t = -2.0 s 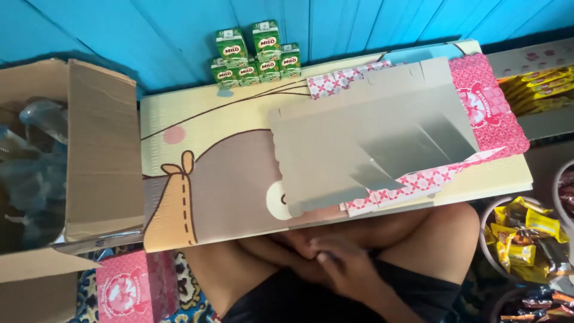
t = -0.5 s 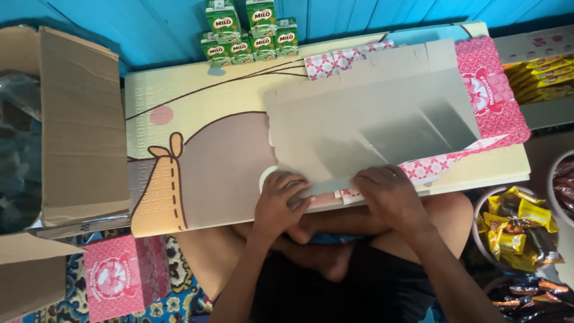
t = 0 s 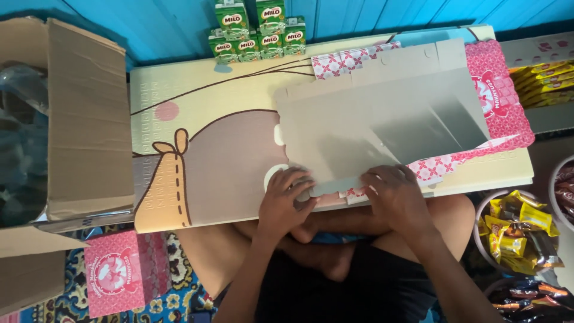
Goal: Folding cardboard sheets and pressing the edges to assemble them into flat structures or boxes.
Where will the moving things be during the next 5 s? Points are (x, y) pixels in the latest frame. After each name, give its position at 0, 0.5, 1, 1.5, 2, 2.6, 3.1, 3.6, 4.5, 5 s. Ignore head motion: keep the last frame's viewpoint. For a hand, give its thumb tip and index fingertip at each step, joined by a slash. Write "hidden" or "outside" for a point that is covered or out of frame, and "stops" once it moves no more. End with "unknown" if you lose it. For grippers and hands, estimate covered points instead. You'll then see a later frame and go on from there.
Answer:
grey and pink cardboard box blank: (381, 119) (379, 120) (377, 121) (375, 122) (375, 121) (376, 119) (380, 119) (380, 123) (330, 160) (282, 190)
left hand: (317, 198)/(315, 184) (316, 198)/(314, 183) (315, 198)/(312, 184) (314, 198)/(311, 184) (315, 197)/(309, 189) (311, 209)/(306, 174) (309, 209)/(306, 176) (308, 206)/(310, 179) (247, 211)/(224, 190) (217, 204)/(197, 194)
right hand: (363, 185)/(363, 182) (357, 186)/(354, 183) (345, 190)/(343, 186) (334, 195)/(330, 189) (326, 197)/(322, 189) (319, 196)/(316, 189) (316, 194)/(314, 189) (344, 195)/(345, 174) (296, 193)/(297, 189) (224, 188)/(230, 182)

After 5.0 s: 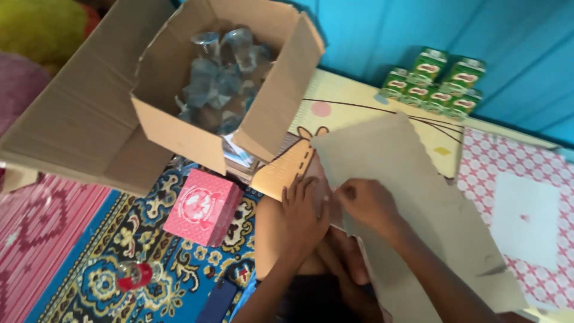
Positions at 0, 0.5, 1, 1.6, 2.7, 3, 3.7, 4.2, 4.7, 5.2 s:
grey and pink cardboard box blank: (417, 229) (408, 217) (406, 213) (408, 215) (408, 214) (407, 212) (407, 212) (406, 214) (406, 215) (407, 209)
left hand: (329, 201)/(319, 182) (324, 183)/(318, 160) (334, 176)/(328, 154) (337, 178)/(331, 157) (337, 178)/(330, 156) (341, 174)/(334, 158) (334, 177)/(328, 162) (333, 179)/(325, 162) (333, 182)/(325, 162) (335, 174)/(329, 155)
right hand: (342, 192)/(344, 191) (329, 141)/(345, 115) (326, 143)/(344, 118) (329, 142)/(346, 118) (331, 152)/(348, 126) (334, 153)/(347, 126) (335, 162)/(352, 136) (333, 164)/(349, 138) (334, 164)/(348, 138) (339, 171)/(347, 144)

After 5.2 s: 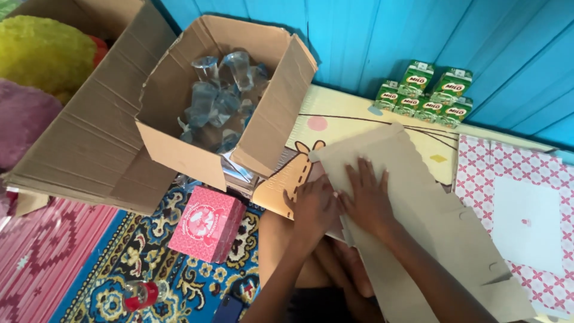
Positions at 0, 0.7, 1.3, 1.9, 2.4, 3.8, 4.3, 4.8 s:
grey and pink cardboard box blank: (412, 231) (413, 234) (412, 237) (412, 237) (411, 238) (413, 238) (418, 240) (414, 244)
left hand: (337, 199)/(329, 180) (342, 201)/(334, 180) (340, 206)/(331, 184) (344, 209)/(335, 186) (345, 208)/(335, 186) (346, 206)/(337, 185) (336, 215)/(337, 190) (333, 212)/(341, 204)
right hand: (340, 195)/(347, 167) (342, 199)/(346, 170) (341, 200)/(346, 172) (346, 211)/(349, 178) (346, 211)/(348, 179) (348, 216)/(348, 182) (419, 273)/(448, 246) unknown

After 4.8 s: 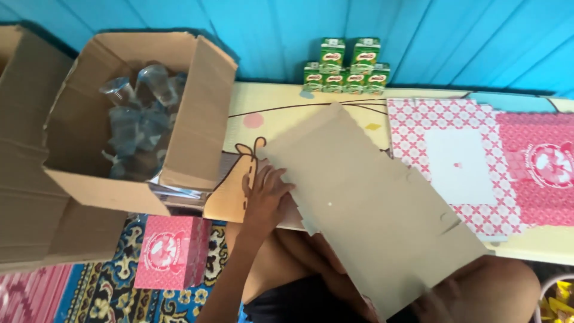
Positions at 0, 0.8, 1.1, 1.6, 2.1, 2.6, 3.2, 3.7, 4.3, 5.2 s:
grey and pink cardboard box blank: (365, 206) (420, 177) (423, 176) (422, 175) (420, 174) (420, 174) (419, 174) stops
left hand: (286, 198)/(291, 188) (346, 219)/(353, 210) (345, 220)/(349, 209) (345, 215)/(344, 207) (344, 216)/(340, 201) (339, 207)/(336, 202) (338, 206)/(336, 201) (339, 206)/(336, 201) (333, 204)/(335, 199) (326, 200)/(331, 194)

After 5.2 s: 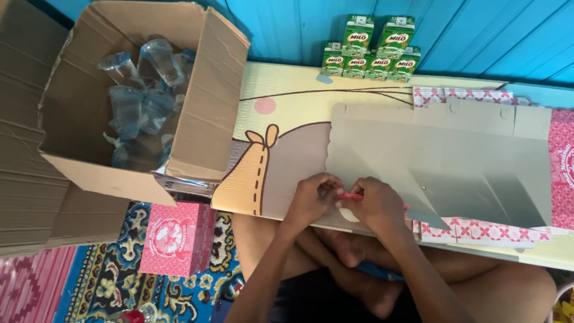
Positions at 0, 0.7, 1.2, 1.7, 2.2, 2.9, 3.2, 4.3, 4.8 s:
left hand: (338, 191)/(343, 185) (336, 191)/(342, 185) (337, 190)/(343, 184) (338, 190)/(343, 185) (338, 193)/(343, 186) (343, 201)/(349, 194) (344, 201)/(351, 195) (353, 200)/(354, 197) (355, 200)/(353, 197)
right hand: (345, 202)/(356, 200) (344, 201)/(350, 197) (343, 201)/(350, 198) (343, 199)/(351, 197) (378, 205)/(382, 197) (394, 211)/(395, 206) (397, 211)/(397, 207) (396, 210)/(399, 207) (393, 212)/(394, 207)

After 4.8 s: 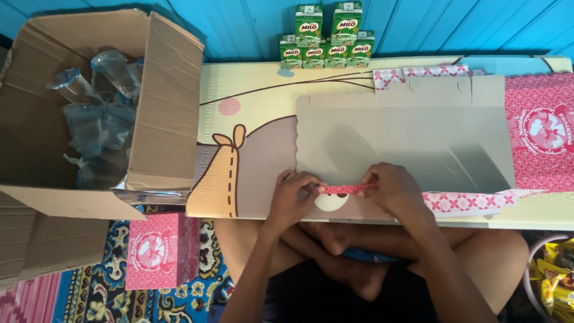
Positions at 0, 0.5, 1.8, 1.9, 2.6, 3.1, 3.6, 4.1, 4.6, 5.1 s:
left hand: (325, 188)/(324, 185) (322, 187)/(322, 183) (311, 191)/(317, 179) (311, 191)/(317, 179) (309, 192)/(312, 176) (313, 194)/(313, 178) stops
right hand: (365, 194)/(366, 189) (354, 195)/(356, 189) (326, 197)/(331, 191) (326, 196)/(331, 191) (324, 195)/(329, 189) (335, 195)/(340, 189) (344, 195)/(351, 189) (356, 195)/(362, 188) (369, 193)/(376, 186) (373, 190)/(376, 183)

